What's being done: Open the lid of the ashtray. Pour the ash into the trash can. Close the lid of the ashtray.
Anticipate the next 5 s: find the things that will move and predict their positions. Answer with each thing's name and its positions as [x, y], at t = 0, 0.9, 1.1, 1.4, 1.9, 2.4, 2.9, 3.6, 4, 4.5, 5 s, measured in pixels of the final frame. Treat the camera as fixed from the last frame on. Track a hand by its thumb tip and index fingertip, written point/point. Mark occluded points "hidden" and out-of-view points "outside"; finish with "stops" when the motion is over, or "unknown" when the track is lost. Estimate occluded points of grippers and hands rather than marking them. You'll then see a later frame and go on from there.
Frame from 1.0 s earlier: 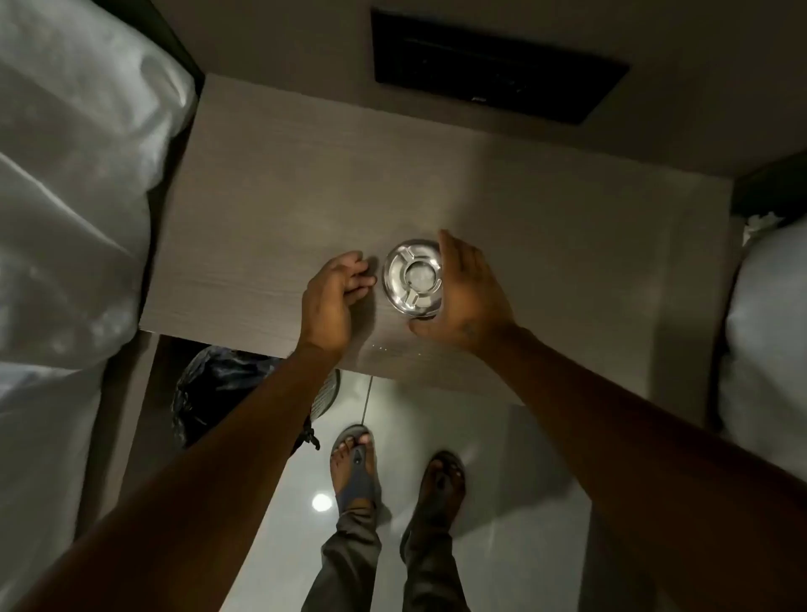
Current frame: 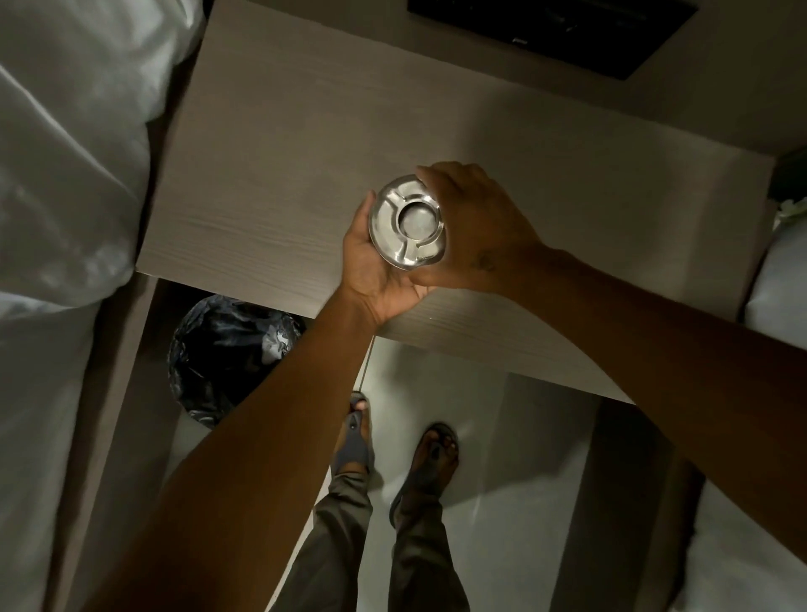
steel ashtray lid with center hole: [411, 221] [424, 192] [454, 214] [436, 236] [426, 232] [426, 232] [426, 232] [426, 232] [426, 232] [420, 230] [422, 223]
round steel ashtray bowl: [407, 227] [373, 239] [341, 260] [302, 281] [258, 307] [250, 375] [289, 356] [260, 346] [239, 295] [324, 250] [406, 238]
left hand: [386, 192]/[442, 207] [366, 202]/[427, 232] [321, 228]/[389, 252] [284, 246]/[350, 265] [215, 285]/[291, 283] [253, 354]/[247, 344] [297, 335]/[283, 334] [243, 325]/[271, 325] [184, 258]/[284, 266] [284, 205]/[370, 233] [390, 187]/[453, 209]
right hand: [410, 275]/[422, 176] [424, 261]/[445, 141] [442, 270]/[467, 171] [421, 284]/[449, 198] [436, 335]/[483, 204] [422, 342]/[478, 212] [421, 339]/[479, 211] [420, 337]/[479, 210] [418, 289]/[454, 173] [411, 282]/[424, 199] [441, 292]/[415, 179]

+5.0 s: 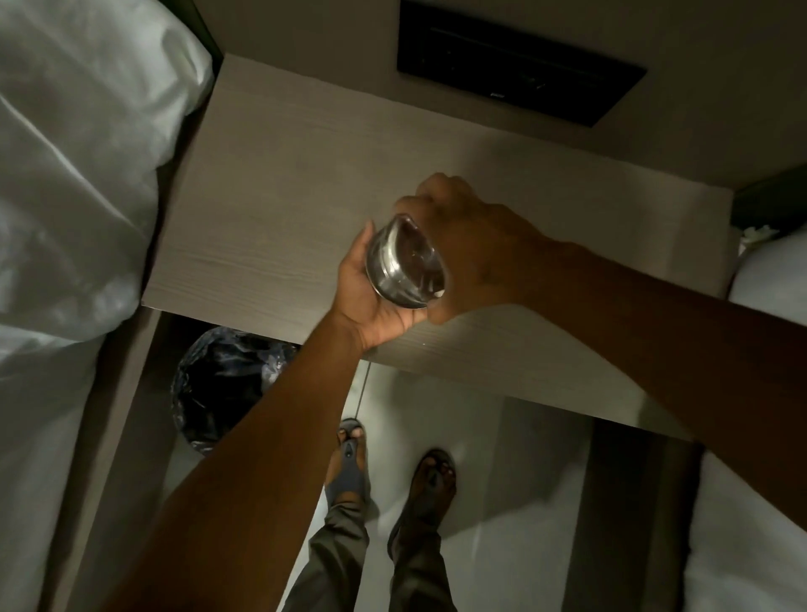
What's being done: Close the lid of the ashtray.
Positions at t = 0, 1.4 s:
steel ashtray lid with center hole: [414, 256] [441, 264]
round steel ashtray bowl: [398, 269] [439, 268]
left hand: [383, 224]/[442, 242] [368, 248]/[377, 243]
right hand: [433, 319]/[406, 217] [422, 310]/[446, 229]

